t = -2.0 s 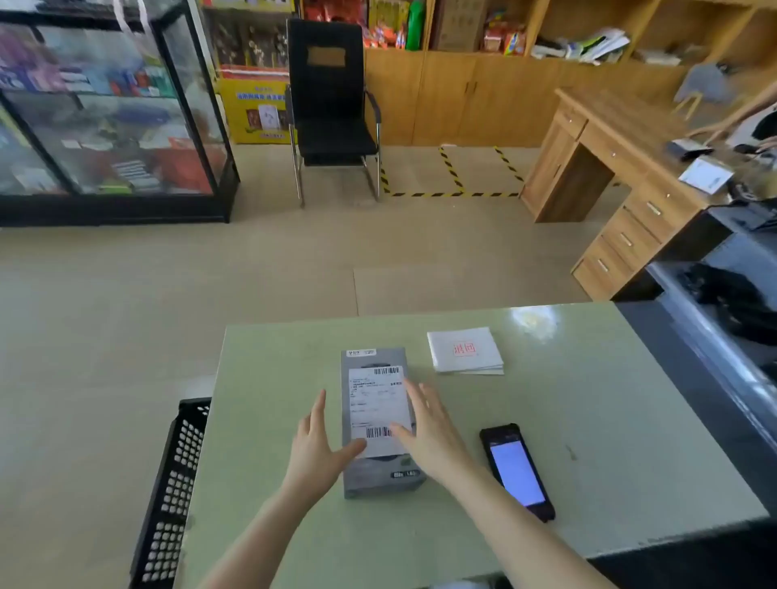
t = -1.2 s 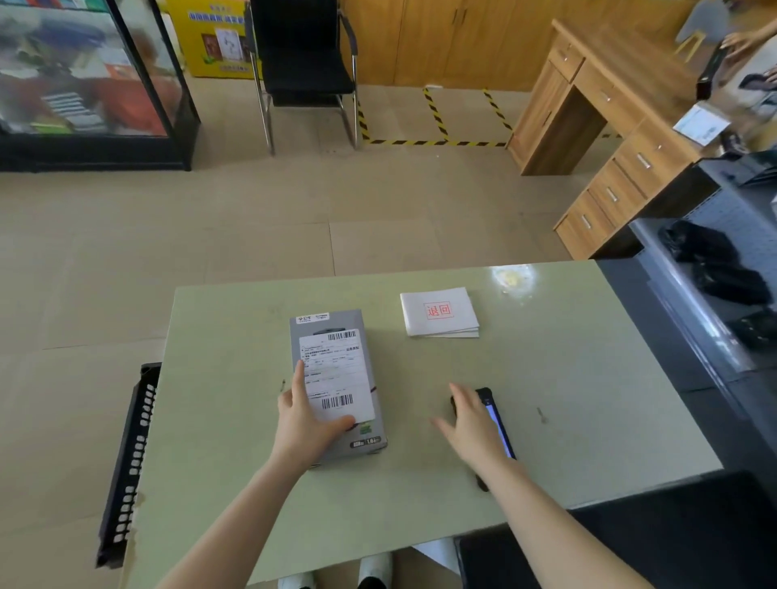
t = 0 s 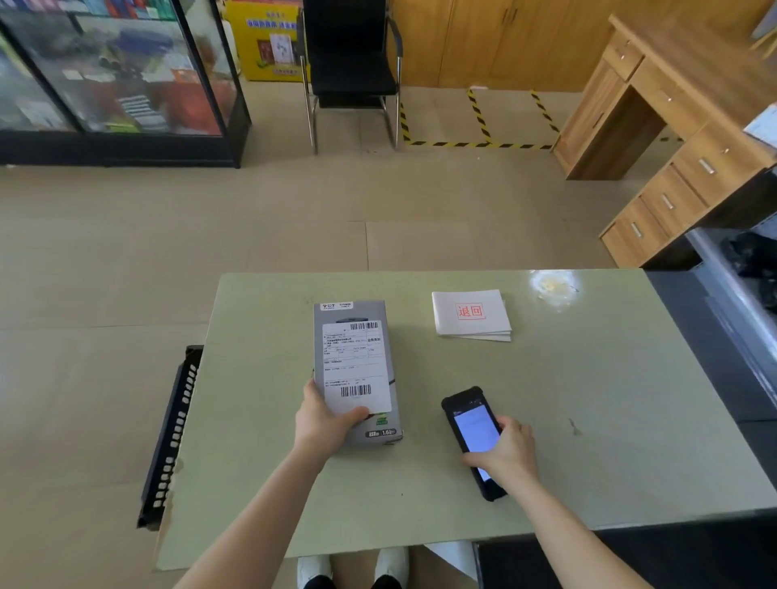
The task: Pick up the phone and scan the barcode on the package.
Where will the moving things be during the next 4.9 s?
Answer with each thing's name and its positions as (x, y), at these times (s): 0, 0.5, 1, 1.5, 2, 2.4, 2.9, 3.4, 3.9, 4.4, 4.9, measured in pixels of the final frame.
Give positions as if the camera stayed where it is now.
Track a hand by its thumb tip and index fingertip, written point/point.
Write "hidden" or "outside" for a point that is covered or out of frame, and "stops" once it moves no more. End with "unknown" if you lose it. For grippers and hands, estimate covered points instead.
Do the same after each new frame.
grey package box: (357, 372) (327, 361) (347, 385) (353, 388) (351, 393) (323, 360) (322, 363) (358, 398) (371, 405) (368, 395) (373, 402)
black phone: (478, 441) (422, 414) (447, 413) (440, 429) (445, 428) (433, 421) (444, 427) (500, 444) (500, 449) stops
left hand: (366, 409)/(330, 387) (336, 398)/(300, 347) (341, 414)/(328, 373) (293, 393)/(343, 322) (280, 393)/(339, 329) (246, 373)/(303, 304) (242, 378)/(302, 307) (288, 376)/(364, 325) (320, 358)/(389, 333) (329, 386)/(312, 348) (348, 420)/(336, 361)
right hand: (465, 460)/(493, 427) (410, 439)/(432, 399) (432, 441)/(457, 398) (432, 460)/(448, 405) (437, 460)/(453, 401) (427, 452)/(438, 383) (438, 460)/(449, 387) (485, 458)/(519, 440) (481, 462)/(520, 444) (395, 398)/(409, 373) (389, 422)/(414, 390)

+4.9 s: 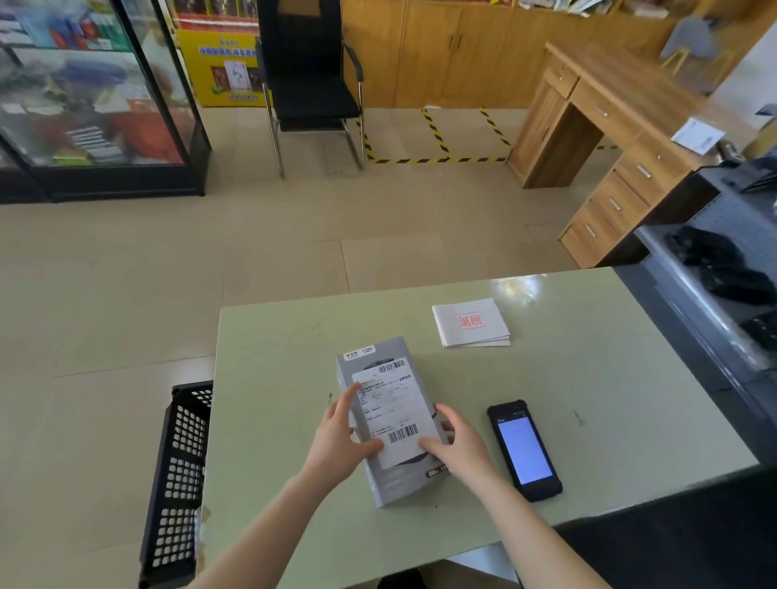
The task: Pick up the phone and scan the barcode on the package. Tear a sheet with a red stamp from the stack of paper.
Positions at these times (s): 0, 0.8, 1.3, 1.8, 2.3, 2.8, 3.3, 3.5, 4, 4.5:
white sheet with red stamp: (470, 322) (472, 316) (469, 321) (475, 319) (490, 335) (504, 338) (497, 317) (507, 324) (515, 327) (513, 336)
stack of folded white sheets: (471, 325) (471, 325) (471, 325) (471, 325) (464, 319) (465, 322) (462, 323) (456, 322) (451, 325) (450, 327)
left hand: (381, 440)/(359, 383) (441, 322)/(437, 302) (449, 340)/(447, 312) (445, 330)/(446, 298) (453, 336)/(458, 322) (464, 356)/(474, 337) (430, 345)/(451, 324) (432, 346)/(448, 324) (462, 340)/(471, 314) (465, 347)/(473, 318)
right hand: (420, 437)/(436, 402) (486, 324)/(504, 318) (493, 323)/(498, 314) (505, 313)/(504, 309) (521, 324)/(518, 321) (527, 318)/(526, 315) (536, 311)/(527, 307) (543, 318)/(532, 319) (542, 321)/(549, 306) (541, 333)/(542, 336)

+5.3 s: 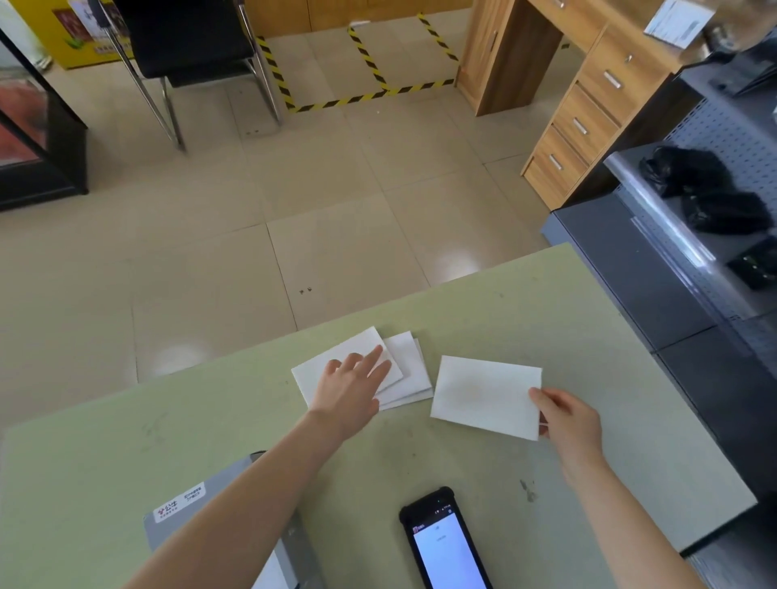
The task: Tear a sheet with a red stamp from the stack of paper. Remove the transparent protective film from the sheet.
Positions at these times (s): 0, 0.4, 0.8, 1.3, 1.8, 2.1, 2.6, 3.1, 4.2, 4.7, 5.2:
white sheet with red stamp: (487, 396) (490, 399) (358, 391) (102, 529) outside outside outside outside outside outside outside
transparent protective film: hidden hidden hidden hidden hidden hidden hidden hidden outside outside (134, 575)
left hand: (376, 394)/(386, 358) (405, 405)/(415, 365) (305, 359)/(315, 356) (33, 559)/(14, 509) outside outside outside outside outside outside outside
right hand: (532, 395)/(530, 398) (538, 400)/(535, 401) (392, 422)/(391, 417) (220, 524)/(168, 532) outside outside outside outside outside outside (118, 588)/outside

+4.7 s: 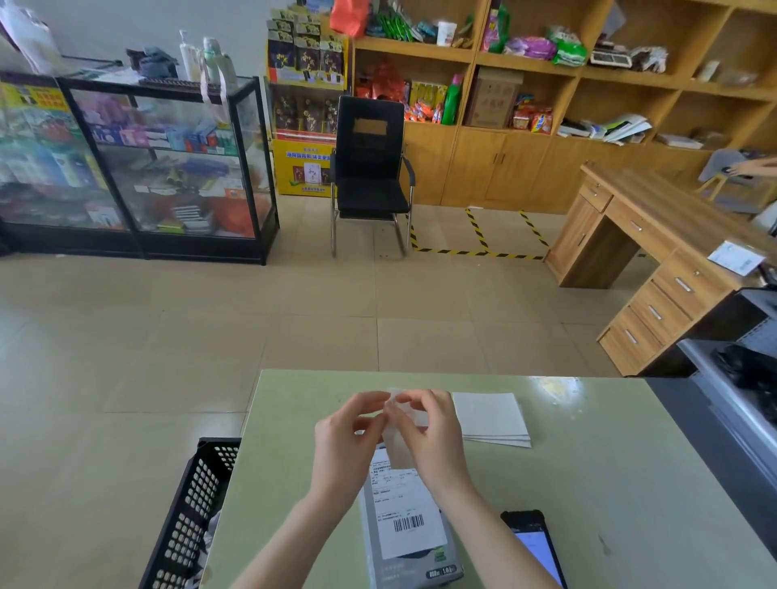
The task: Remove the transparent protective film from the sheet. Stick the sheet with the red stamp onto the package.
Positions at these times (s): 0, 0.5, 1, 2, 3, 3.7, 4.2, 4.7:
white sheet with red stamp: (397, 427) (392, 413) (382, 413) (376, 428) (343, 438) (394, 434) (469, 438) (499, 453)
transparent protective film: (415, 413) (426, 407) (421, 402) (443, 435) (470, 480) (459, 492) (450, 500) (450, 500)
left hand: (381, 419)/(392, 401) (363, 420)/(373, 398) (351, 410)/(352, 394) (347, 441)/(346, 385) (331, 454)/(322, 400) (416, 453)/(411, 396) (426, 464)/(405, 412) (441, 505)/(423, 446)
right hand: (388, 403)/(393, 400) (421, 408)/(418, 412) (440, 405)/(438, 409) (476, 419)/(474, 423) (473, 457)/(480, 445) (394, 438)/(400, 424) (486, 446)/(473, 430) (516, 450)/(513, 447)

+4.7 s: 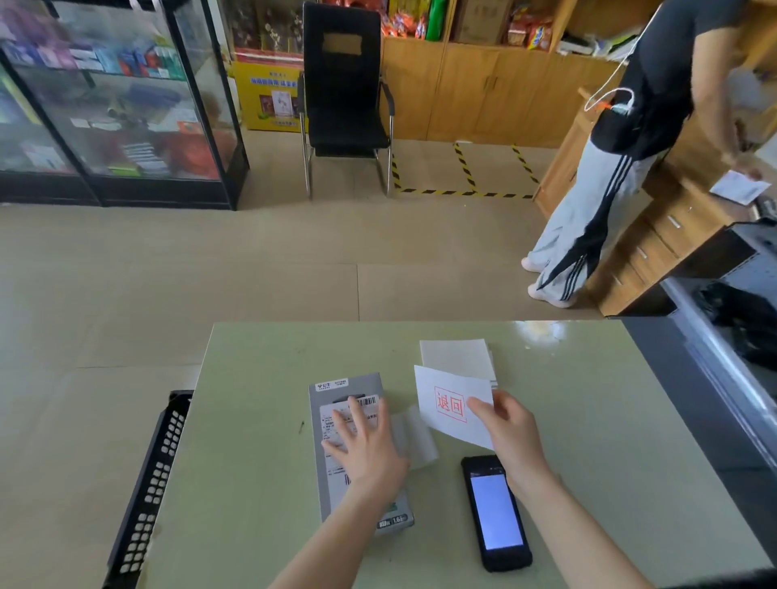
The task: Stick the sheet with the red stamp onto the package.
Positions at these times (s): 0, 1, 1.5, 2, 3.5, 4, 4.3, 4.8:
grey package box: (358, 455) (303, 457) (266, 449) (279, 449) (301, 439) (341, 454) stops
white sheet with red stamp: (453, 406) (392, 404) (363, 397) (352, 403) (364, 400) (348, 425) (343, 433) (333, 446)
left hand: (396, 456)/(380, 398) (334, 435)/(280, 394) (253, 431)/(208, 386) (247, 447)/(213, 400) (295, 486)/(269, 414) (291, 416)/(299, 412) (291, 433)/(288, 422) (286, 437)/(280, 430)
right hand: (472, 402)/(468, 399) (411, 400)/(407, 397) (381, 393)/(377, 390) (369, 398)/(364, 396) (383, 392)/(378, 385) (371, 411)/(362, 404) (371, 425)/(365, 421) (363, 447)/(376, 435)

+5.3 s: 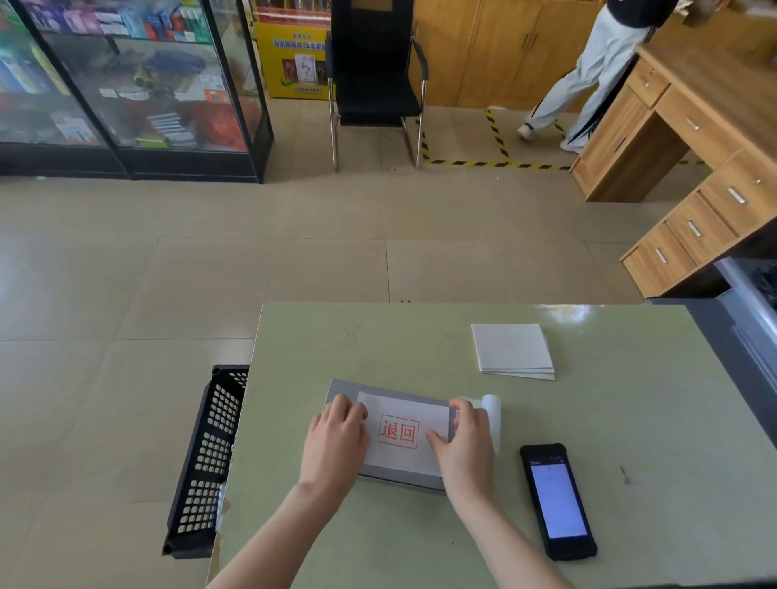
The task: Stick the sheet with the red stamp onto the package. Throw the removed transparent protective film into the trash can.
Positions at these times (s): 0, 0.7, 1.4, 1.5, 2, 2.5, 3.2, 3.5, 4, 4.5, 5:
grey package box: (398, 436) (398, 436) (385, 427) (380, 424) (383, 420) (393, 419) (393, 419) (393, 419) (393, 419) (393, 419) (385, 417)
white sheet with red stamp: (399, 432) (399, 433) (390, 422) (384, 416) (389, 411) (393, 414) (393, 414) (393, 414) (393, 414) (393, 414) (383, 401)
transparent protective film: (488, 415) (488, 415) (488, 415) (488, 415) (474, 443) (369, 378) (188, 453) (182, 472) (209, 451) (240, 461) (240, 461)
left hand: (357, 432)/(358, 427) (361, 448)/(343, 397) (400, 438)/(367, 396) (404, 434)/(372, 386) (407, 435)/(383, 384) (386, 392)/(334, 351) (103, 477)/(100, 474) (80, 498)/(72, 490) (123, 468)/(126, 453) (163, 467)/(146, 433) (247, 450)/(251, 432)
right hand: (432, 433)/(449, 410) (435, 464)/(448, 413) (460, 452)/(453, 437) (468, 451)/(458, 444) (500, 439)/(494, 421) (398, 377)/(399, 358) (112, 500)/(100, 460) (105, 492)/(89, 497) (179, 471)/(172, 460) (215, 469)/(203, 464) (314, 452)/(359, 395)

